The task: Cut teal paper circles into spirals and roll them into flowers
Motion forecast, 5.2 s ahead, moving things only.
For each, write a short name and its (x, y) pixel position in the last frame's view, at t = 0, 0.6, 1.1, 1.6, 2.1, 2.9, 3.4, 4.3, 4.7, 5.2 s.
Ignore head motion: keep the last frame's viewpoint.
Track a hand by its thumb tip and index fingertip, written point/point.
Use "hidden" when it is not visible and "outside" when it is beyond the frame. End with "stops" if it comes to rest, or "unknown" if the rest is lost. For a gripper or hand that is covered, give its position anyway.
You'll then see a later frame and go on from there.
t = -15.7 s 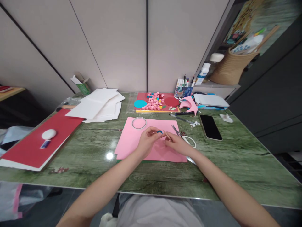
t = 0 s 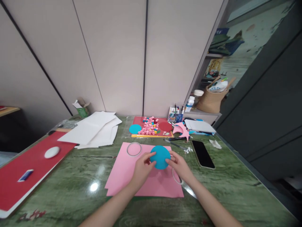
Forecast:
teal paper circle: (160, 158) (159, 157) (148, 145) (143, 144) (144, 145) (147, 146) (141, 142) (146, 146) stops
white-handled scissors: (176, 173) (176, 173) (176, 173) (175, 165) (177, 159) (152, 172) (153, 175) (169, 162) stops
left hand: (156, 162)/(156, 153) (153, 160)/(154, 152) (145, 151)/(144, 144) (142, 150)/(139, 142) (142, 149)/(142, 143) (145, 151)/(146, 144) (137, 145)/(138, 141) (145, 153)/(145, 146) stops
right hand: (165, 160)/(164, 156) (166, 159)/(167, 163) (175, 164)/(175, 157) (183, 178)/(185, 171) (187, 166)/(187, 164) (156, 174)/(156, 178) (158, 174)/(158, 176) (166, 165)/(172, 170) stops

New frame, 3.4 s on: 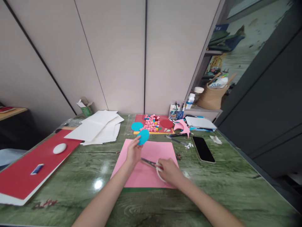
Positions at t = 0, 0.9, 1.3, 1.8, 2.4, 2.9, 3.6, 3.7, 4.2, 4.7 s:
teal paper circle: (143, 137) (148, 141) (149, 141) stops
white-handled scissors: (154, 165) (168, 148) (168, 148) (167, 148) (167, 149) (165, 149) stops
left hand: (139, 140)/(140, 136) (147, 147)/(147, 140) (148, 147)/(148, 140) (148, 148)/(148, 139) (149, 148)/(149, 140) (149, 148)/(149, 140) (148, 148)/(150, 143) stops
right hand: (160, 167)/(160, 169) (167, 158)/(173, 162) (167, 159)/(173, 162) (166, 158)/(174, 161) (166, 158)/(173, 162) (165, 158)/(171, 162) (164, 159)/(170, 164) stops

